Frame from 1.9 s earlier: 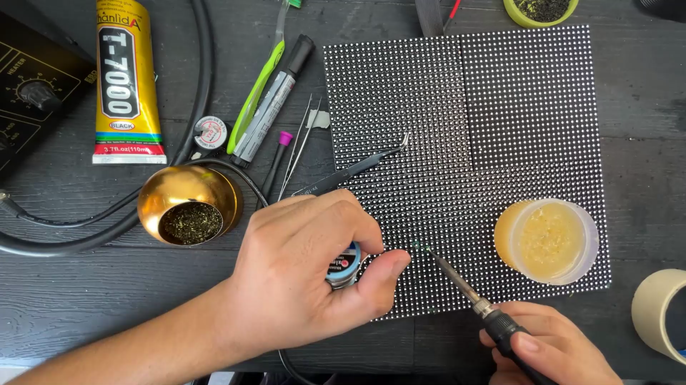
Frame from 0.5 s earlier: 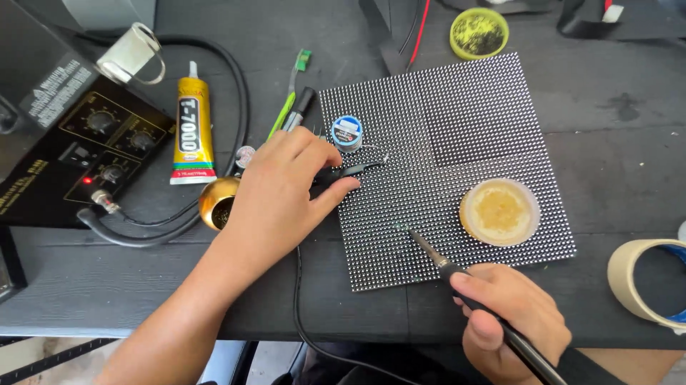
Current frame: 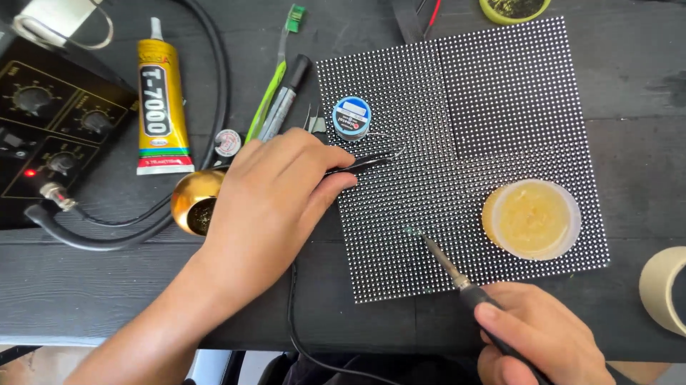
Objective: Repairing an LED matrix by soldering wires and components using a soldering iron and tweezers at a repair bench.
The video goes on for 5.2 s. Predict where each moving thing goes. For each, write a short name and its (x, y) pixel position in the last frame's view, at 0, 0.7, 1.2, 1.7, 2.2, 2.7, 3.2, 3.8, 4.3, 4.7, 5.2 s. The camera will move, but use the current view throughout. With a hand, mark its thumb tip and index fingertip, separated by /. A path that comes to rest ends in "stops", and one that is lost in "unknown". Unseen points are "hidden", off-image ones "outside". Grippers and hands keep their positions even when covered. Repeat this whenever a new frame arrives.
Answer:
soldering iron with black handle: (480, 304) (483, 301) (486, 311) (497, 308) (488, 318) stops
black curved-tip tweezers: (354, 165) (357, 185) (369, 200) (373, 208) stops
left hand: (350, 180)/(344, 166) (360, 193)/(368, 184) (389, 207)/(383, 208) (394, 214)/(404, 207) (395, 217)/(405, 210) (396, 217)/(407, 210) (399, 216)/(408, 213) (399, 215)/(406, 210) (396, 212)/(405, 208) (396, 215)/(405, 211) (397, 217)/(407, 210)
right hand: (513, 352)/(482, 305) (495, 332)/(492, 314) (502, 322)/(497, 376) (502, 323)/(494, 363) (500, 335)/(494, 369) (504, 322)/(488, 349) (505, 326)/(487, 346) (510, 329)/(506, 376) (508, 331)/(503, 375) (507, 330)/(493, 362) (508, 331)/(491, 349)

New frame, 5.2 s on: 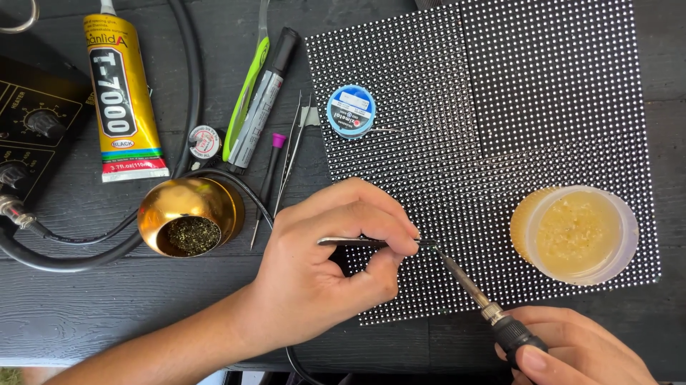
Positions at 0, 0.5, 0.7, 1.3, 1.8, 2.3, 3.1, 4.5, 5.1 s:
soldering iron with black handle: (505, 326) (506, 326) (507, 326) (522, 314) (506, 325) (508, 326) (526, 311) (504, 326) (532, 304)
right hand: (524, 347)/(503, 361) (522, 347)/(505, 364) (523, 347)/(504, 357) (549, 329)/(510, 319) (514, 349)/(492, 344) (526, 347)/(509, 364) (548, 321)/(510, 311) (513, 348)/outside (667, 376)/(571, 303)

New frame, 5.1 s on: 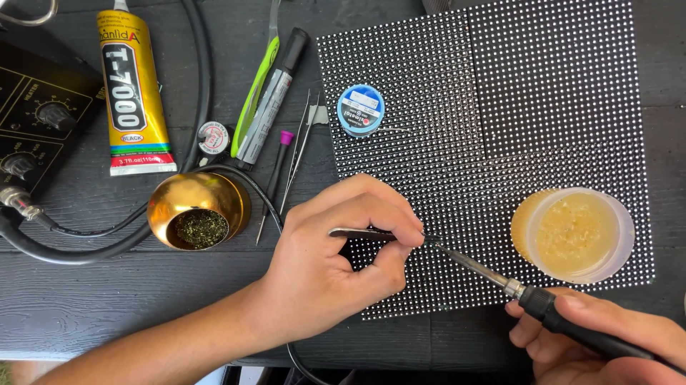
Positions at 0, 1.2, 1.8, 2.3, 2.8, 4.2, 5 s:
soldering iron with black handle: (536, 302) (509, 328) (515, 323) (541, 304) (510, 326) (518, 321) (539, 302)
right hand: (667, 369)/(573, 301) (522, 352)/outside (528, 341)/(507, 357) outside/(575, 308) (523, 319)/(502, 347) (594, 258)/(545, 249) (679, 373)/(575, 299)

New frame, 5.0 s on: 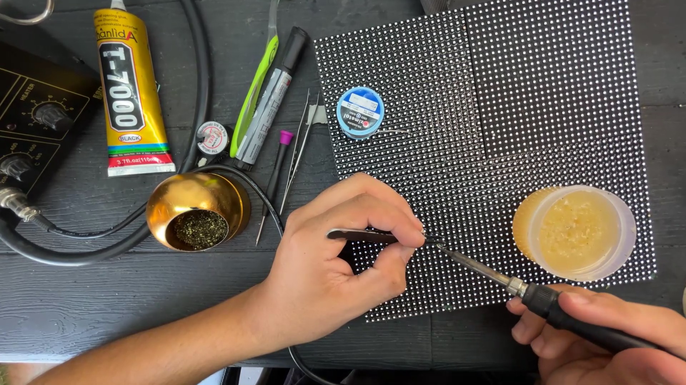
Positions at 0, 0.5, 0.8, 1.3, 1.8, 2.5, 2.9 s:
soldering iron with black handle: (539, 299) (554, 313) (556, 317) (557, 317) (557, 316) outside outside
black curved-tip tweezers: (378, 235) (375, 240) (379, 238) (378, 237) (378, 237) outside hidden
left hand: (403, 244)/(417, 241) (397, 248)/(410, 246) (401, 245)/(415, 243) (401, 243)/(415, 242) (402, 242)/(416, 239) outside unknown
right hand: (679, 369)/(575, 297) (609, 297)/(543, 281) (594, 323)/(530, 317) (592, 345)/(558, 365) (597, 339)/(554, 377) outside outside/(491, 375)

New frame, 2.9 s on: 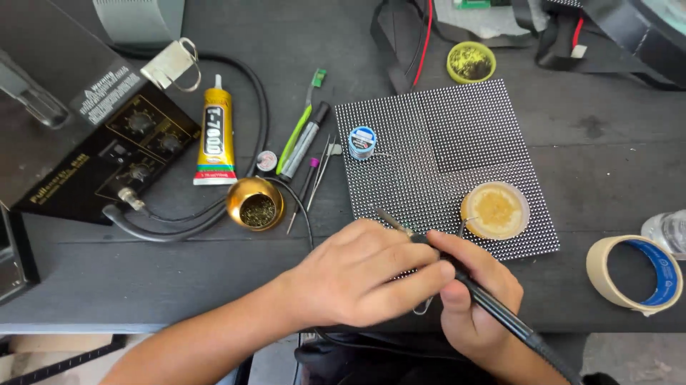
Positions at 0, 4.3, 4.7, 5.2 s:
soldering iron with black handle: (472, 289) hidden hidden outside
right hand: (451, 288)/(436, 240) (448, 218)/(441, 203) stops

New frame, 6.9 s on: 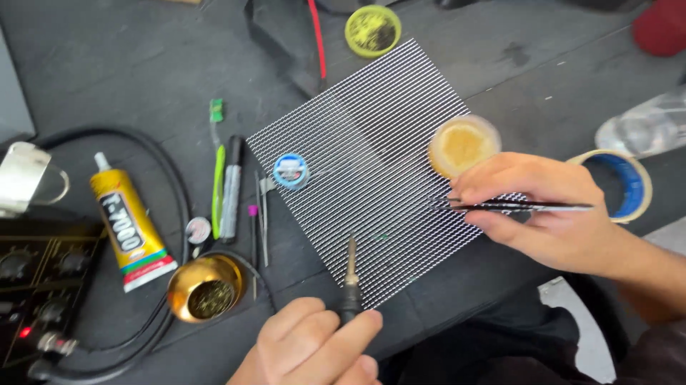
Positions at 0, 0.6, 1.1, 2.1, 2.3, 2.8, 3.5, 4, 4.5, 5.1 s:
soldering iron with black handle: (350, 305) (395, 265) (436, 279) (449, 271) (451, 269) (435, 264) (446, 272) (450, 277) (453, 280) (455, 284)
black curved-tip tweezers: (517, 206) (434, 328) (448, 339) (294, 247) (291, 249) (298, 247) stops
left hand: (365, 356)/(365, 333) (391, 314)/(403, 299) (392, 330)/(403, 310) (319, 236)/(309, 233) (310, 237)/(301, 235) (323, 238)/(304, 237) (326, 233)/(308, 237) stops
right hand: (476, 221)/(468, 199) (403, 295)/(379, 250) (404, 319)/(420, 285) (481, 314)/(454, 276) (473, 323)/(454, 296) (430, 287)/(410, 269) (451, 284)/(433, 273) (454, 292)/(438, 285) (457, 301)/(445, 297) (461, 311)/(453, 310)

